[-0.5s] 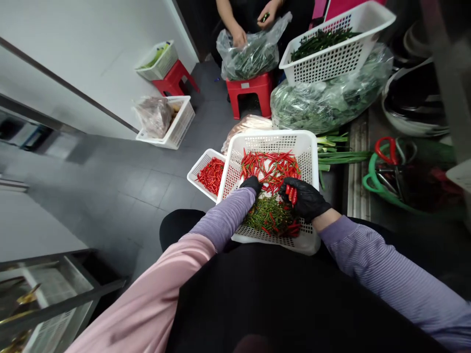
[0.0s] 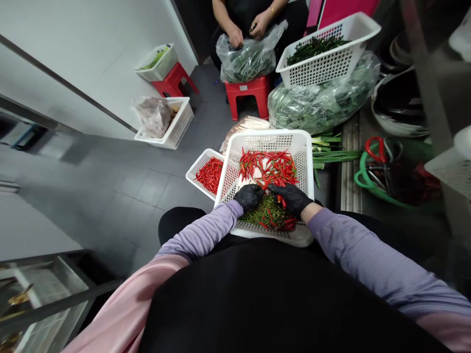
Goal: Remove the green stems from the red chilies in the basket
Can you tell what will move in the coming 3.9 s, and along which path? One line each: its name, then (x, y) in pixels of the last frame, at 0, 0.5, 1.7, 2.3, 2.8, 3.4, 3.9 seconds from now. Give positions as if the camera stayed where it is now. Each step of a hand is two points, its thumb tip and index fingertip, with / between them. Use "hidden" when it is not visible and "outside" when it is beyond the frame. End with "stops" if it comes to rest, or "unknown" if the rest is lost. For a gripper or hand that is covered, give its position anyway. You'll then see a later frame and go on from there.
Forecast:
bunch of red chilies: (282, 200) (293, 187) hidden (290, 191) (293, 185) (289, 191) (276, 206)
right hand: (266, 186)/(274, 187) (281, 177)/(286, 179) unknown

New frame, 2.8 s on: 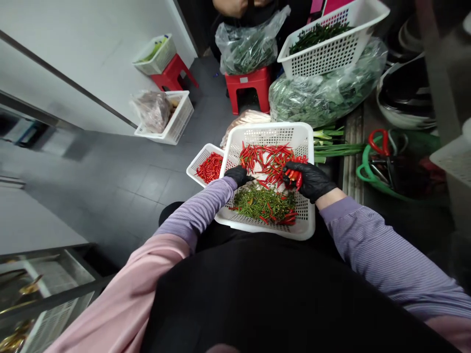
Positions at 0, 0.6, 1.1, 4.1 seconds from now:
bunch of red chilies: (294, 177) (289, 184) (276, 199) hidden
left hand: (256, 179)/(251, 179) (255, 193)/(254, 193) (270, 204)/(266, 206) (251, 204)/(253, 205)
right hand: (283, 165)/(288, 166) (276, 174)/(282, 174) (261, 191)/(265, 192) (258, 205)/(263, 200)

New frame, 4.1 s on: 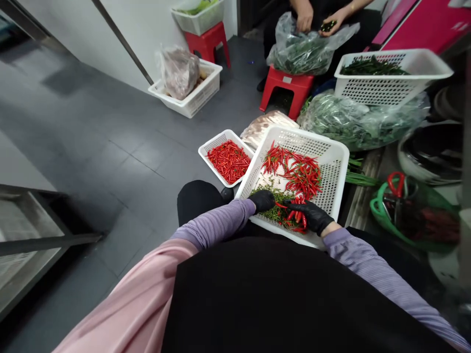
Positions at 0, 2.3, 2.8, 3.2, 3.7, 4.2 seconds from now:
bunch of red chilies with green stems: hidden (294, 181) (288, 174) (296, 191) (301, 202) (309, 204)
left hand: (274, 203)/(273, 205) (294, 183)/(295, 178) (301, 165)/(295, 166) (320, 179)/(310, 181) (325, 190)/(315, 192) (333, 197)/(322, 193)
right hand: (288, 207)/(289, 204) (359, 176)/(356, 178) (321, 179)/(322, 179) (318, 176)/(317, 180) (327, 178)/(327, 182) (321, 181)/(326, 179)

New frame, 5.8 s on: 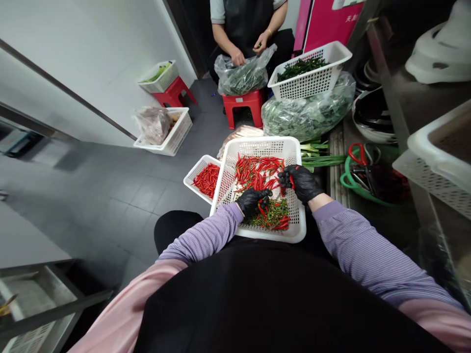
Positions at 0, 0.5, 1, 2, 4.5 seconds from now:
bunch of red chilies: (291, 181) (280, 180) (279, 182) (273, 186) hidden
left hand: (273, 188)/(267, 197) (273, 188)/(266, 195) (279, 194)/(268, 202) (282, 199)/(270, 204) (283, 197)/(276, 201)
right hand: (282, 168)/(284, 172) (269, 180)/(275, 186) (266, 184)/(275, 188) (265, 191)/(271, 193) unknown

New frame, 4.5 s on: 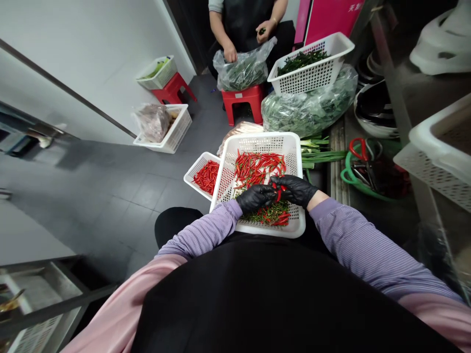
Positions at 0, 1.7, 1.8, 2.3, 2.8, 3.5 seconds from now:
bunch of red chilies with green stems: hidden (254, 204) (253, 205) (254, 197) (254, 189) hidden
left hand: (282, 192)/(275, 196) (266, 178)/(264, 186) (264, 177)/(264, 186) (253, 172)/(255, 177) (254, 169)/(254, 172) (268, 178)/(262, 185)

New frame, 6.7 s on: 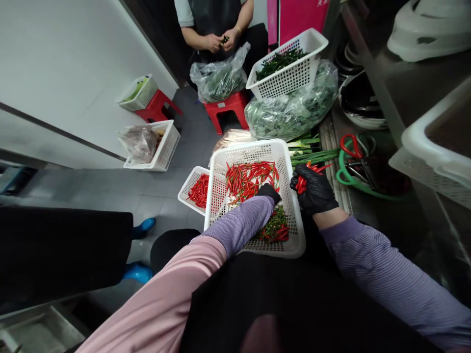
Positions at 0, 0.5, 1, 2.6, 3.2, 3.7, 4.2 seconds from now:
bunch of red chilies: (303, 180) (300, 182) (274, 194) (262, 214) (263, 207) (266, 200) (272, 193)
bunch of red chilies with green stems: (268, 181) (266, 186) (252, 203) (233, 218) (250, 211) (252, 212) (247, 208)
left hand: (280, 199)/(271, 192) (269, 197)/(265, 193) (263, 208)/(260, 206) (242, 217)/(241, 215) (264, 216)/(259, 209) (267, 218)/(264, 210) (259, 214)/(256, 210)
right hand: (293, 167)/(301, 170) (287, 168)/(296, 172) (258, 196)/(269, 197) (248, 226)/(258, 221) (254, 208)/(259, 205) (252, 208)/(260, 205) (267, 202)/(265, 194)

